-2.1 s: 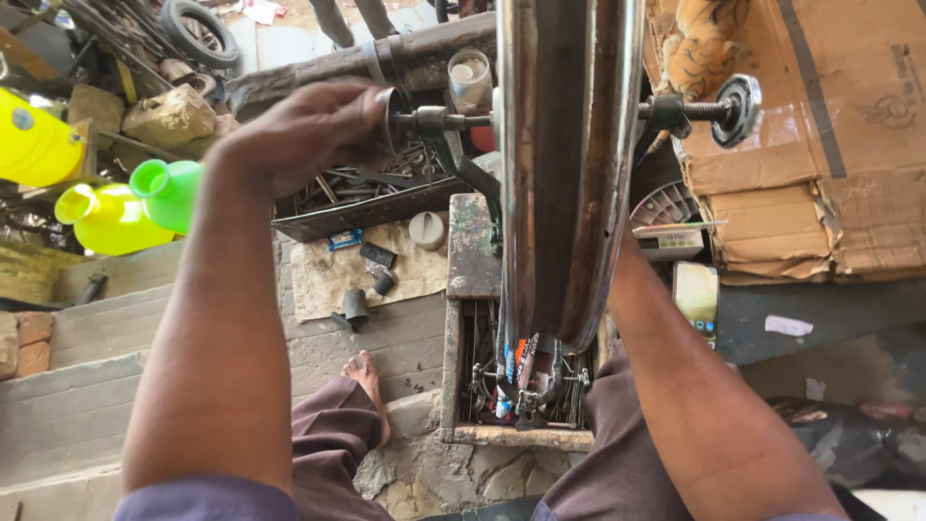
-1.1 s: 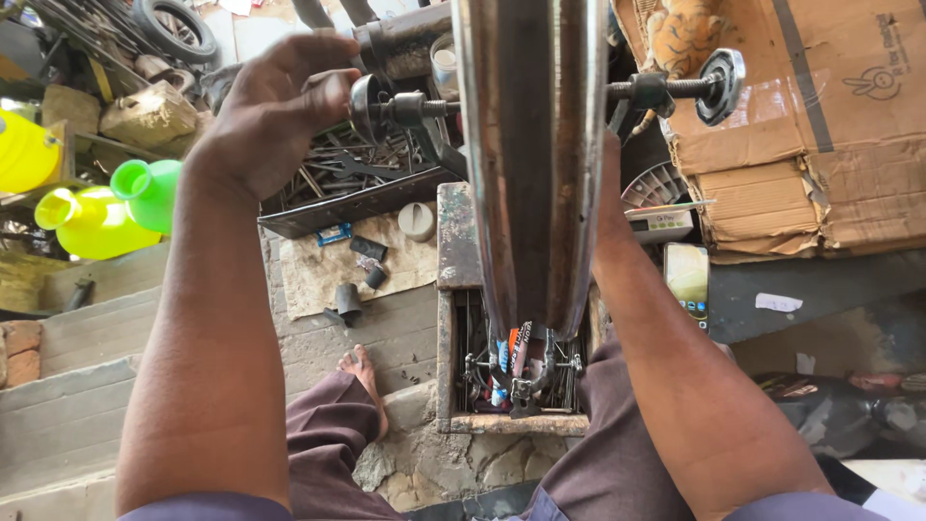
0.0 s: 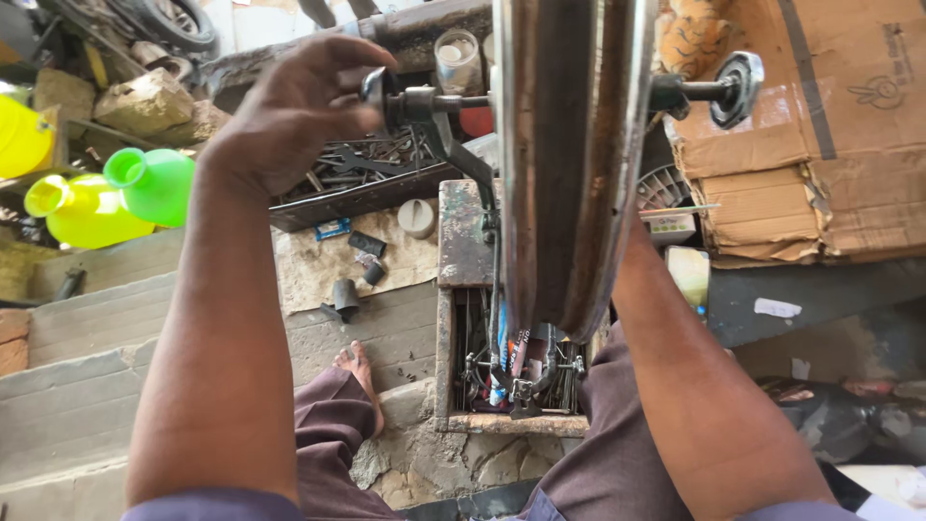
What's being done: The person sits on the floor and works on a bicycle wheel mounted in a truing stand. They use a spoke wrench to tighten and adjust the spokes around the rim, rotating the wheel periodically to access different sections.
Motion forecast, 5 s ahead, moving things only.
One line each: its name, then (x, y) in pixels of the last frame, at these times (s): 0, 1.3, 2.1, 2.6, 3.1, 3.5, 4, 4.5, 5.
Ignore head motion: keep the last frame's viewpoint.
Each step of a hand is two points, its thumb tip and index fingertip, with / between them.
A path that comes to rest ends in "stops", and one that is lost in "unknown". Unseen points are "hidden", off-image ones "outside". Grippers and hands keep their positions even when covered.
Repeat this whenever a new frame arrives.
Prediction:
spoked metal wheel: (567, 130) (570, 129) (457, 140) (459, 129) (486, 147) (520, 147) (594, 137) (577, 136) (545, 137)
truing stand with wooden box base: (498, 284) (498, 285) (534, 292) (534, 293) (539, 298) (548, 300) (490, 288) (487, 287) (495, 296)
left hand: (373, 105)/(384, 61) (402, 9)/(399, 69) (400, 25)/(367, 52) (359, 16)/(374, 56) unknown
right hand: (581, 118)/(556, 118) (668, 146)/(668, 120) (698, 61)/(690, 98) (667, 61)/(694, 102) (692, 69)/(709, 106) (703, 66)/(716, 103) (715, 53)/(722, 103) (709, 53)/(718, 104) (701, 61)/(717, 98)

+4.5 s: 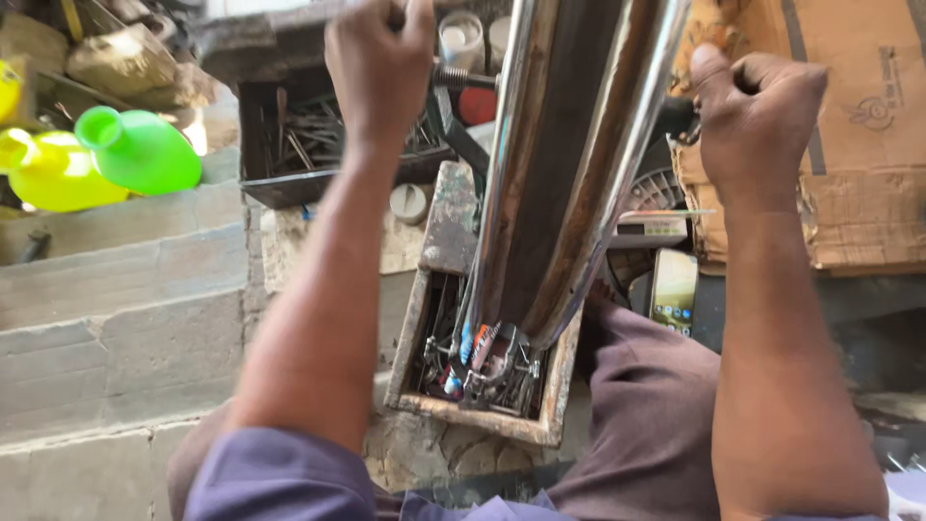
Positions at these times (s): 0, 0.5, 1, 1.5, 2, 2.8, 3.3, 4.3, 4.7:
spoked metal wheel: (579, 130) (547, 129) (553, 83) (488, 86) (478, 86) (518, 82) (510, 85) (468, 102) (494, 91)
truing stand with wooden box base: (477, 278) (483, 288) (512, 289) (514, 287) stops
left hand: (420, 1)/(400, 19) (429, 15)/(400, 46) (432, 12)/(422, 44) (408, 16)/(393, 48) (402, 9)/(389, 54) (410, 9)/(406, 52) (411, 8)/(406, 48) outside/(386, 23) outside/(408, 21)
right hand: (718, 56)/(722, 109) (710, 64)/(722, 103) (689, 70)/(704, 106) (676, 61)/(682, 104) (678, 60)/(686, 104) (598, 155)/(567, 81) (605, 152)/(614, 122) (566, 98)/(571, 73) (579, 96)/(579, 67)

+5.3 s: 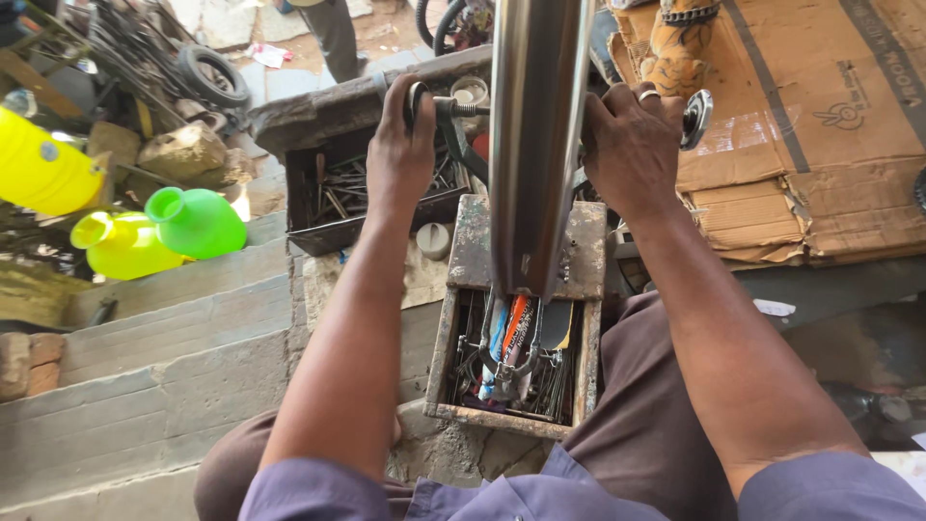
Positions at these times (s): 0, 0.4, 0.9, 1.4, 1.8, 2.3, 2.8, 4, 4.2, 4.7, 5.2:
spoked metal wheel: (538, 116) (497, 119) (520, 124) (486, 128) (491, 124) (481, 116) (469, 113) (469, 117) (462, 118) (468, 116) (475, 129)
ring-shaped spoke wrench: hidden hidden hidden (565, 256) (594, 235) (593, 221) (546, 232) (556, 232) (546, 232) (528, 247) (523, 249)
left hand: (430, 97)/(413, 75) (457, 339)/(450, 320) (481, 277)/(475, 257) (487, 293)/(493, 282) (492, 291)/(500, 282) (498, 294)/(497, 267) (471, 259)/(474, 238) (484, 257)/(479, 229) (480, 242)/(478, 224) (482, 247)/(480, 221) (506, 276)/(504, 240)
right hand: (568, 116)/(570, 89) (573, 116)/(566, 88) (598, 164)/(596, 136) (547, 242)/(558, 237) (590, 213)/(588, 208) (592, 228)/(590, 198) (536, 231)/(533, 226) (557, 243)/(552, 207) (552, 239)/(552, 215) (539, 252)/(532, 234) (533, 255)/(528, 234)

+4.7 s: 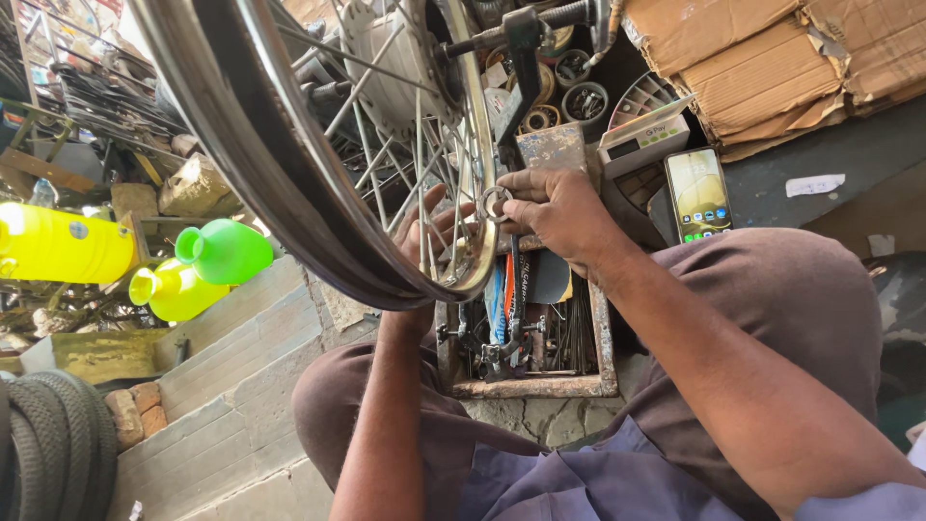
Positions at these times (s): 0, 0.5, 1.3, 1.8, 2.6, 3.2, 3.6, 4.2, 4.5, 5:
spoked metal wheel: (347, 94) (358, 108) (371, 109) (363, 110) (357, 106) stops
ring-shaped spoke wrench: (496, 204) (490, 208) (507, 202) (503, 200) (498, 200) (494, 203) (497, 198) (496, 199) (499, 189) (523, 177)
left hand: (431, 228)/(435, 192) (470, 249)/(464, 207) (466, 258)/(470, 240) (467, 245)/(467, 210) (449, 227)/(465, 207) (444, 228)/(458, 208) (438, 228)/(452, 208) (447, 228)/(453, 202) (442, 225)/(447, 201) (448, 223)/(459, 202)
right hand: (508, 207)/(498, 188) (501, 213)/(493, 189) (518, 199)/(493, 174) (516, 187)/(493, 180) (508, 204)/(501, 186) (503, 199)/(496, 189) (506, 197)/(502, 178) (504, 197)/(500, 179) (512, 183)/(502, 173) (510, 135)/(509, 143)

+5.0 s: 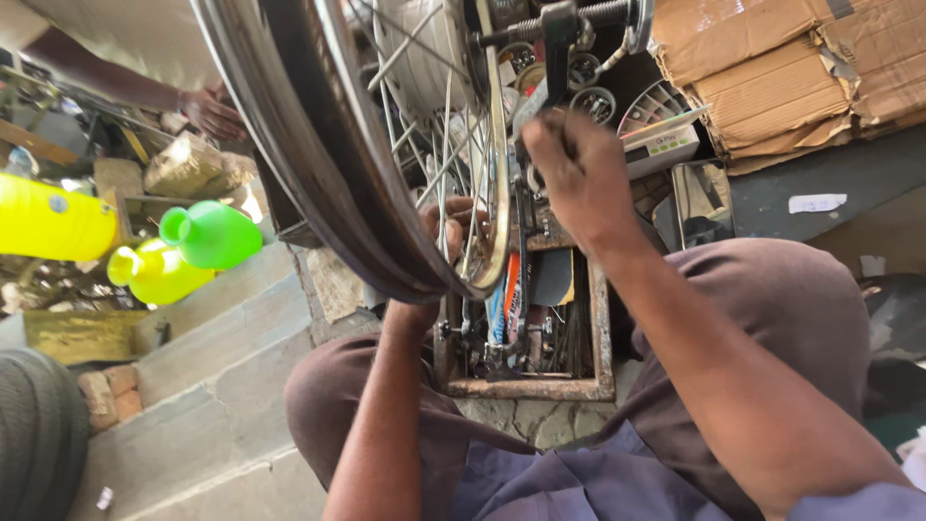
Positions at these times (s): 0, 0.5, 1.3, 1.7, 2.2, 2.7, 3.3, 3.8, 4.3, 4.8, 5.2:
spoked metal wheel: (370, 87) (399, 101) (376, 83) (378, 92) (382, 90) (391, 105) (380, 94) (377, 99) (376, 80) (351, 100) (338, 101)
left hand: (457, 219)/(466, 199) (474, 237)/(477, 228) (466, 223)/(460, 188) (469, 220)/(470, 196) (469, 227)/(473, 215) (472, 226)/(474, 226) (466, 223)/(470, 197) (464, 225)/(467, 201) (469, 216)/(474, 195) (367, 72)/(363, 70) (343, 78)/(352, 71)
right hand: (527, 133)/(522, 141) (494, 32)/(496, 23) (474, 18)/(476, 11) (476, 14)/(480, 7) (480, 26)/(493, 17) (492, 41)/(491, 39) (480, 31)/(480, 12) unknown

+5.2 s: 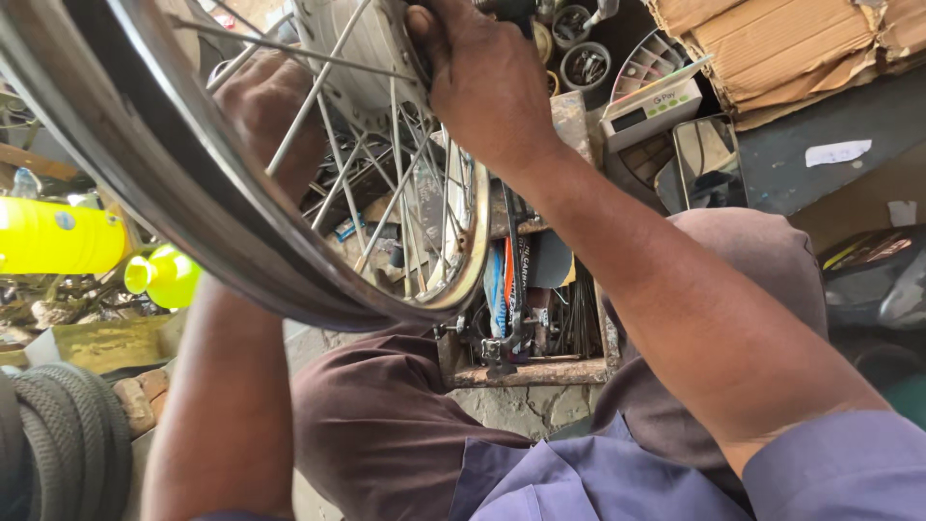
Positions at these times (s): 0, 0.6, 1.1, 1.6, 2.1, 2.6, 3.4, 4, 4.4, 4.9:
spoked metal wheel: (297, 101) (306, 84) (308, 94) (307, 99) (298, 97) (286, 96) (276, 88) (295, 92) (290, 100) (275, 92)
ring-shaped spoke wrench: hidden (478, 195) (473, 199) (475, 196) (463, 196) (457, 204) (456, 203) (460, 201) (459, 206) (452, 206)
left hand: (303, 74)/(311, 64) (431, 217)/(420, 178) (431, 213)/(426, 182) (434, 218)/(426, 176) (428, 216)/(424, 175) (424, 217)/(425, 175) (419, 224)/(414, 174) (430, 217)/(439, 182) (430, 213)/(449, 180) (422, 199)/(430, 191)
right hand: (420, 12)/outside (474, 201)/(455, 173) (487, 203)/(466, 178) (489, 198)/(476, 172) (465, 201)/(461, 174) (454, 211)/(451, 189) (456, 196)/(451, 174) (457, 206)/(460, 195) (459, 214)/(463, 202) (452, 213)/(461, 200)

